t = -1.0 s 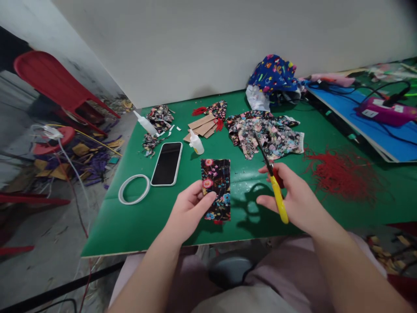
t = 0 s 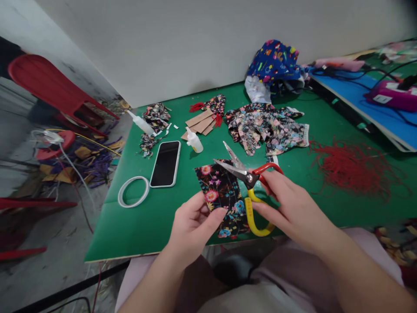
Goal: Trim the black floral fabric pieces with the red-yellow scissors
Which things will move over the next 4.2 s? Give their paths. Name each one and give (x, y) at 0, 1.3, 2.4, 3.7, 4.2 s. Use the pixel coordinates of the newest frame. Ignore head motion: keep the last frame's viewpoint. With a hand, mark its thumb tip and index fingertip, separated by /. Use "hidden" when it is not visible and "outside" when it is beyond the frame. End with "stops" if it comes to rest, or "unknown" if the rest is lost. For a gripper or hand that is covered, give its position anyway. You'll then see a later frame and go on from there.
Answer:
red and yellow scissors: (251, 183) (271, 202) (271, 205) (271, 207) (274, 204)
black floral fabric piece with red tassel: (222, 198) (208, 211) stops
left hand: (225, 208)/(228, 201) (213, 203)/(219, 192) (213, 204)/(219, 194) (215, 203)/(224, 197) (215, 204)/(225, 197)
right hand: (251, 204)/(253, 183) (280, 198)/(273, 194) (280, 200)/(273, 196) (273, 206)/(276, 198) (283, 196)/(282, 197)

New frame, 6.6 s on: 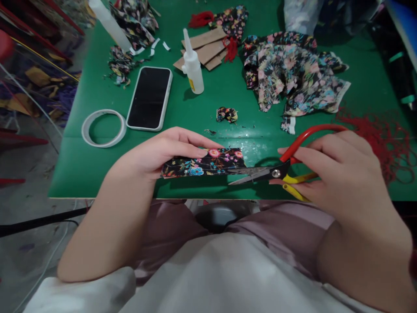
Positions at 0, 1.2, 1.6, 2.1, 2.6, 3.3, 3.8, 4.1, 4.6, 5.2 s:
red and yellow scissors: (282, 170) (279, 171) (279, 171) (279, 170) (279, 171) (279, 172) (278, 171) (275, 172) (270, 171) (268, 147)
black floral fabric piece with red tassel: (203, 163) (205, 164) (205, 165) (205, 164) (206, 164) (206, 166) (208, 167) (209, 168) (209, 169) (192, 96)
left hand: (210, 156)/(224, 150) (211, 156)/(225, 151) (212, 157)/(225, 152) (213, 157)/(225, 152) (213, 157)/(226, 152) (212, 157)/(226, 153) (215, 159)/(229, 154) (215, 160)/(229, 154) (218, 160)/(232, 153) (191, 91)/(190, 81)
right hand: (278, 172)/(289, 159) (271, 179)/(285, 159) (281, 170)/(289, 165) (276, 173)/(287, 161) (287, 167)/(289, 163) (297, 165)/(287, 165) (291, 165)/(293, 169) (291, 166)/(289, 172) (284, 167)/(281, 171) (260, 156)/(279, 141)

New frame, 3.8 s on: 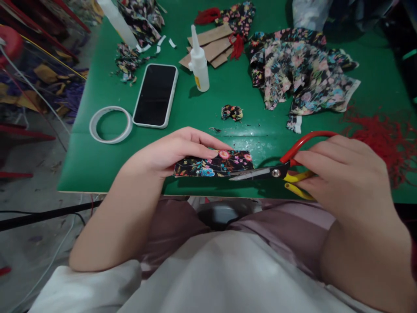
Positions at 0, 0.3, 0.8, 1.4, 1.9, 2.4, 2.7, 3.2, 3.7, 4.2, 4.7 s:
red and yellow scissors: (283, 170) (280, 171) (275, 170) (272, 146) (256, 144) (262, 142) (259, 144) (274, 142) (294, 128) (303, 114) (313, 136)
black floral fabric piece with red tassel: (214, 164) (215, 166) (215, 166) (199, 94) (213, 88) (213, 88) (213, 88) (226, 94) (222, 96) (209, 102) (194, 68)
left hand: (220, 156)/(234, 152) (221, 158)/(234, 152) (223, 158)/(238, 151) (197, 89)/(196, 78) (252, 141)/(236, 98) (232, 119)/(220, 100) (262, 134)/(251, 100) (226, 115)/(223, 104) (222, 105)/(221, 88) (201, 121)/(202, 101) (180, 90)/(182, 95)
right hand: (297, 165)/(298, 169) (296, 166)/(294, 172) (289, 167)/(286, 170) (265, 154)/(284, 140) (256, 151)/(270, 137) (261, 153)/(275, 136) (264, 152)/(275, 137) (279, 151)/(293, 135) (300, 136)/(304, 135) (295, 113)/(298, 106) (224, 103)/(227, 92)

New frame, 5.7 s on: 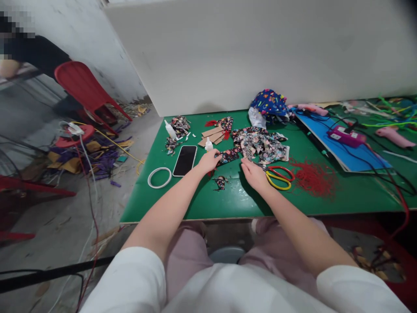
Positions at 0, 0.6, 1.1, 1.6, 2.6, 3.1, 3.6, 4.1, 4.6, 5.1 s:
white tape roll: (160, 177) (160, 177) (160, 177) (160, 177) (161, 180) (147, 184) (136, 193) (130, 196) (153, 179) (140, 183)
small clump of floral fabric scraps: (221, 182) (221, 182) (216, 184) (207, 189) (187, 200) (175, 194) hidden hidden hidden hidden
left hand: (223, 156)/(220, 155) (209, 169)/(210, 165) (169, 197)/(172, 191) (165, 187)/(163, 178) (161, 192)/(163, 190) (147, 195)/(149, 193) (133, 205)/(135, 203) (127, 209)/(130, 206) (151, 188)/(154, 189) (137, 193)/(141, 193)
right hand: (234, 169)/(234, 162) (236, 180)/(237, 170) (225, 177)/(227, 167) (201, 186)/(202, 176) (209, 189)/(212, 178) (193, 192)/(199, 180) (150, 195)/(157, 181) (150, 171)/(150, 163) (156, 145)/(159, 142) (150, 157)/(154, 158)

